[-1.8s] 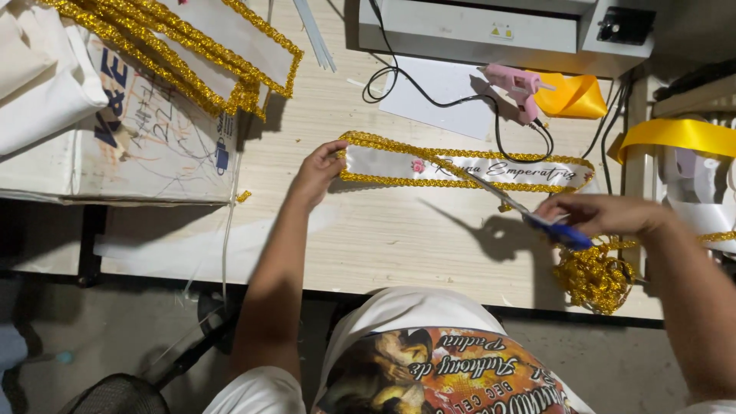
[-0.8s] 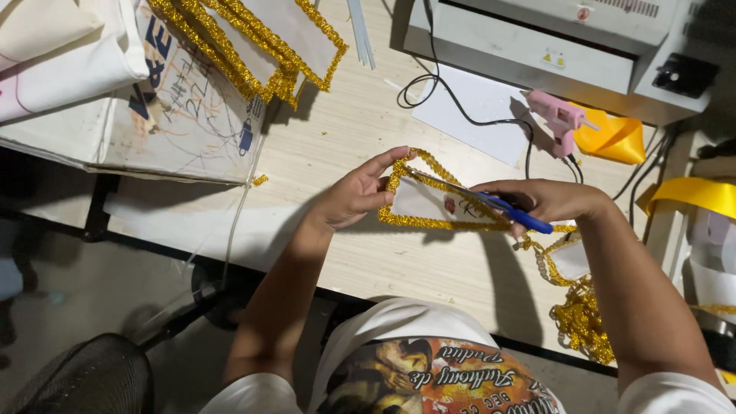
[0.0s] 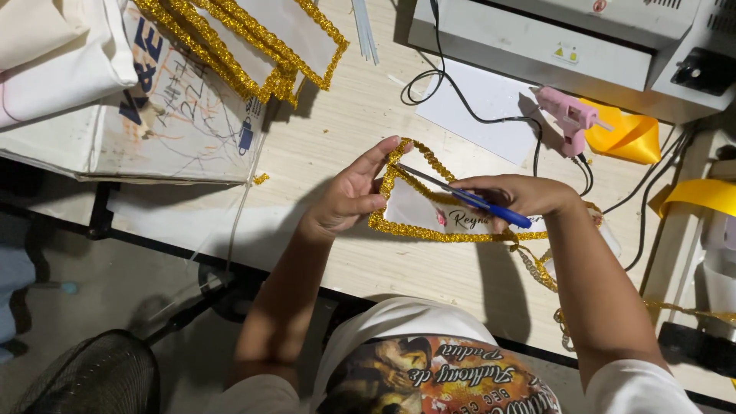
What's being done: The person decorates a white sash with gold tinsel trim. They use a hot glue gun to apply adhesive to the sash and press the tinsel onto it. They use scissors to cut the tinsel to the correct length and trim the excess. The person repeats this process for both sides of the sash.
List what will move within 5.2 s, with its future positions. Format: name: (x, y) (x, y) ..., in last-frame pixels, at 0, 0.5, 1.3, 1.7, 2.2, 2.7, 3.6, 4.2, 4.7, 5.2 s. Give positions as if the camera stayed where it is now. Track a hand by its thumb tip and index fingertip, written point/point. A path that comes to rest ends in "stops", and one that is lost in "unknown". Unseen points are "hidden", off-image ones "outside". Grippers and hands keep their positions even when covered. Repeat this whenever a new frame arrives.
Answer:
white sash with gold trim: (474, 223) (469, 226) (471, 226) (476, 225) (474, 222) (470, 224) (488, 221) (501, 203) (511, 205) (502, 204)
blue-handled scissors: (462, 195) (450, 194) (447, 190) (444, 185) (446, 181) (439, 180) (494, 144) (528, 174) (535, 174) (535, 174)
bundle of gold tinsel trim: (554, 299) (535, 271) (541, 277) (542, 275) (540, 271) (538, 270) (546, 274) (609, 313) stops
left hand: (386, 204)/(398, 139) (389, 212)/(409, 152) (390, 206)/(415, 156) (393, 201)/(418, 153) (393, 197)/(415, 150) (394, 198)/(419, 152) (386, 182)/(384, 135) (385, 175)/(393, 117) (392, 198)/(402, 133) (368, 169)/(383, 162)
right hand: (494, 240)/(450, 188) (485, 236)/(436, 187) (486, 234)/(435, 190) (485, 229)/(432, 186) (479, 233)/(438, 180) (472, 231)/(433, 178) (500, 184)/(494, 137) (541, 204)/(546, 168) (404, 171)/(401, 160) (394, 157)/(395, 156)

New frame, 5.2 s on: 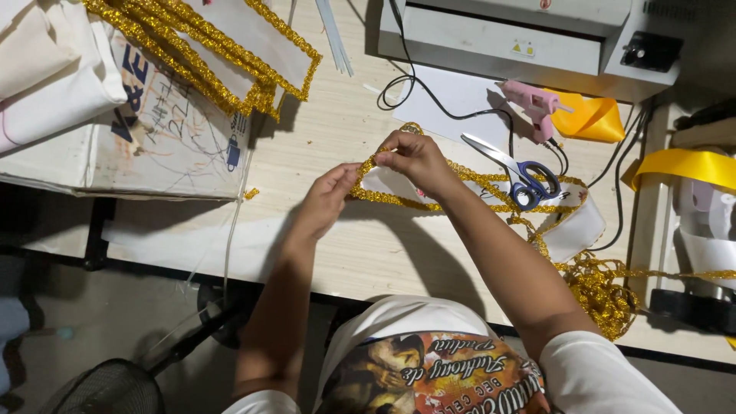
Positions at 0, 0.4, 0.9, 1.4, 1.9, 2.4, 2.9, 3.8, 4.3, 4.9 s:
white sash with gold trim: (485, 193) (491, 193) (491, 192) (490, 192) (494, 193) (480, 185) (474, 187) (466, 182) (461, 177) (478, 177)
blue-handled scissors: (515, 168) (515, 168) (515, 168) (515, 168) (515, 168) (515, 168) (511, 169) (633, 195) (614, 188) (612, 180)
left hand: (356, 174)/(369, 166) (330, 162)/(339, 176) (370, 174)/(367, 172) (339, 164)/(348, 182) (358, 168)/(355, 161) (364, 156)/(355, 131) (355, 159)/(358, 142) (322, 141)/(329, 130) (322, 142)/(330, 131) (311, 134)/(319, 123)
right hand: (379, 159)/(380, 159) (387, 148)/(389, 150) (385, 150)/(386, 153) (387, 145)/(387, 150) (390, 142)/(391, 146) (466, 137)/(464, 139) (537, 192)/(542, 174) (638, 223)/(661, 215) (608, 211)/(621, 205) (604, 214)/(603, 206)

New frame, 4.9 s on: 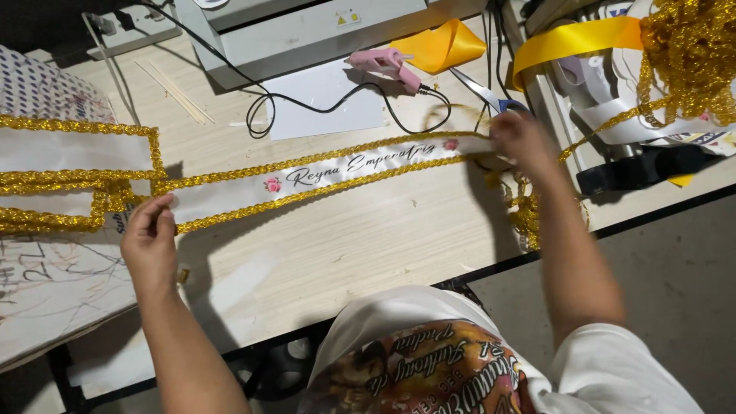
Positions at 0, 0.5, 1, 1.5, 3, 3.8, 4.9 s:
white sash with gold trim: (351, 167) (370, 158) (320, 186) (340, 185) (353, 183) (356, 181) (362, 179)
left hand: (168, 211)/(170, 198) (210, 183)/(207, 170) (135, 245)/(131, 233) (162, 228)/(159, 221) (256, 203)/(227, 190) (259, 209)/(231, 195) (244, 238)/(238, 232)
right hand: (493, 136)/(492, 128) (425, 150)/(429, 125) (395, 156)/(389, 137) (464, 137)/(470, 118) (373, 175)/(376, 140) (373, 203)/(375, 163) (461, 158)/(456, 147)

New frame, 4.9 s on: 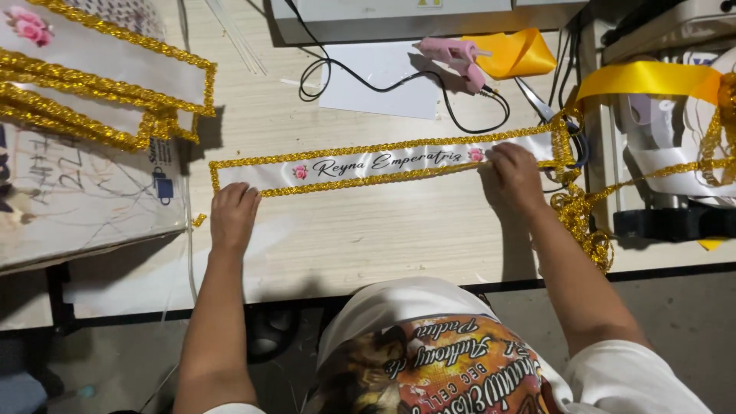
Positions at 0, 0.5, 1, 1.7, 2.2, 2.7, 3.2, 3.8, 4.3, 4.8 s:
white sash with gold trim: (389, 163) (375, 154) (376, 162) (375, 169) (393, 156) (422, 146) (425, 147) (429, 146) (429, 146) (397, 125)
left hand: (259, 198)/(254, 190) (218, 161)/(216, 159) (222, 167)/(222, 163) (218, 165)/(215, 157) (206, 170)/(201, 154) (248, 157)/(252, 138) (174, 148)/(185, 150) (239, 111)/(238, 100) (218, 179)/(218, 169) (246, 142)/(275, 149)
right hand: (492, 164)/(489, 152) (526, 125)/(526, 128) (524, 119)/(529, 123) (519, 125)/(522, 130) (574, 130)/(574, 123) (337, 164)/(326, 122) (309, 129)/(328, 135) (318, 119)/(329, 124) (326, 89)/(330, 90) (302, 135)/(295, 97)

